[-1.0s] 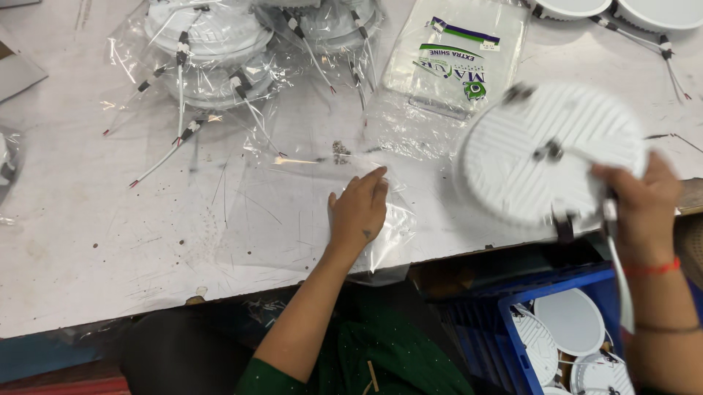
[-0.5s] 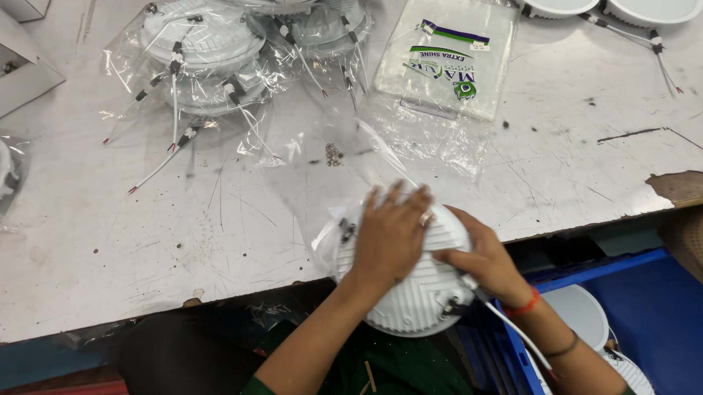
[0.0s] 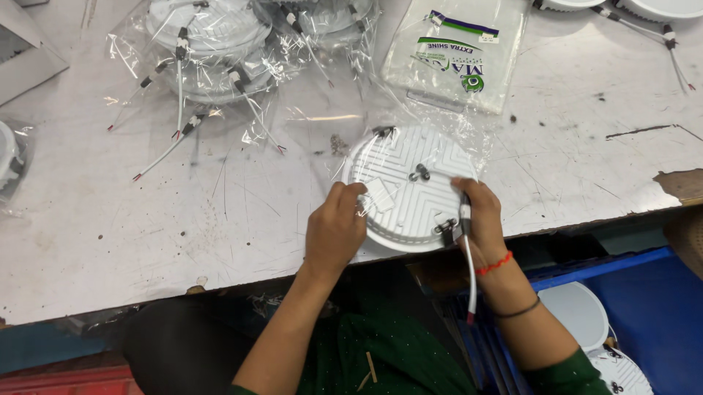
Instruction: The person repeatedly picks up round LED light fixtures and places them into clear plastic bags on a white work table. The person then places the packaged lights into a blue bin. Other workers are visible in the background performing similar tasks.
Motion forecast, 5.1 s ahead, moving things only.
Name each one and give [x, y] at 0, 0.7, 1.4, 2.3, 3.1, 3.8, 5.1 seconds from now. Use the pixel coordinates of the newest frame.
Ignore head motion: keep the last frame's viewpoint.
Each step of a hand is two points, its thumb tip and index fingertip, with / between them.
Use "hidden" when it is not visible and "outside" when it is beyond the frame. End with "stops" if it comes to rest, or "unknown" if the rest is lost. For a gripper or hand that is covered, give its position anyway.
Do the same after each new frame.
round white LED light fixture: [411, 187] [393, 150] [355, 167] [459, 129] [393, 218] [374, 154] [322, 189]
clear plastic bag: [384, 159] [387, 153] [347, 167] [464, 154] [382, 220] [370, 154] [319, 194]
left hand: [351, 207]/[358, 186] [426, 235]/[428, 223] [428, 165]/[423, 156] [465, 301]/[464, 297] [432, 325]/[425, 317] [379, 205]/[375, 195] [319, 238]/[290, 218]
right hand: [460, 182]/[453, 180] [428, 161]/[421, 161] [396, 214]/[409, 185] [500, 151]/[515, 136] [449, 231]/[431, 228] [411, 161]/[411, 153] [356, 205]/[360, 180]

